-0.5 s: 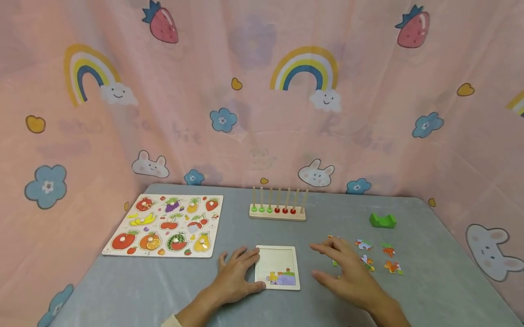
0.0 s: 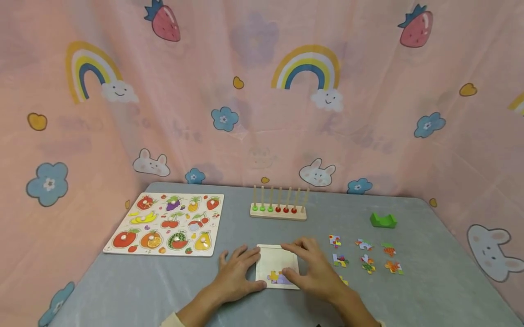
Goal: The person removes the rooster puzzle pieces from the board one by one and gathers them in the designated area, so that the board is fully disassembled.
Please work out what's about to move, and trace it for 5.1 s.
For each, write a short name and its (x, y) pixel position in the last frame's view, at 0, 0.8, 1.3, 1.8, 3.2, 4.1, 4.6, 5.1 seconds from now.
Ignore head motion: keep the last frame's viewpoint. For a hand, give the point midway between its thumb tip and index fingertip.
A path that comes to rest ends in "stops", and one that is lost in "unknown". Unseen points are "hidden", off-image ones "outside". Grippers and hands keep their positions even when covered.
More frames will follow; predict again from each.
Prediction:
yellow and purple puzzle piece: (277, 277) (277, 277) (277, 277) (277, 278) (279, 275) (305, 267) (333, 269) (352, 271)
right hand: (288, 258) (287, 276) (291, 274) (286, 278) (285, 275) (312, 268) (339, 269) (358, 272)

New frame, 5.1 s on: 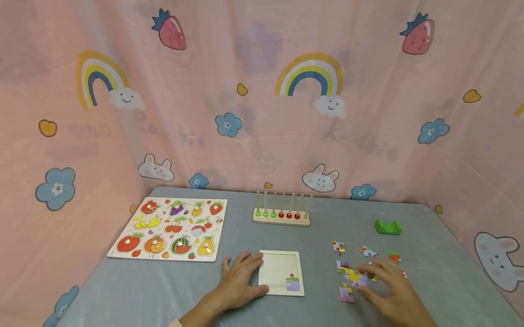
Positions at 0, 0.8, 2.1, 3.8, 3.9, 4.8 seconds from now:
yellow and purple puzzle piece: (356, 278) (378, 288) (375, 296) stops
right hand: (362, 279) (380, 288) (379, 286) (299, 264) (299, 266) (295, 281)

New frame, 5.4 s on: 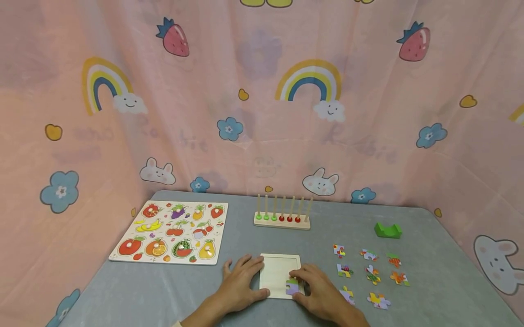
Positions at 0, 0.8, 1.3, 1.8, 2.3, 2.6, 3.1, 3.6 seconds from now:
green and purple corner puzzle piece: (292, 286) (312, 283) (339, 278) (359, 280) (375, 286) (386, 290) (403, 300) (408, 304)
right hand: (297, 283) (315, 279) (342, 275) (362, 277) (376, 281) (387, 285) (404, 294) (406, 297)

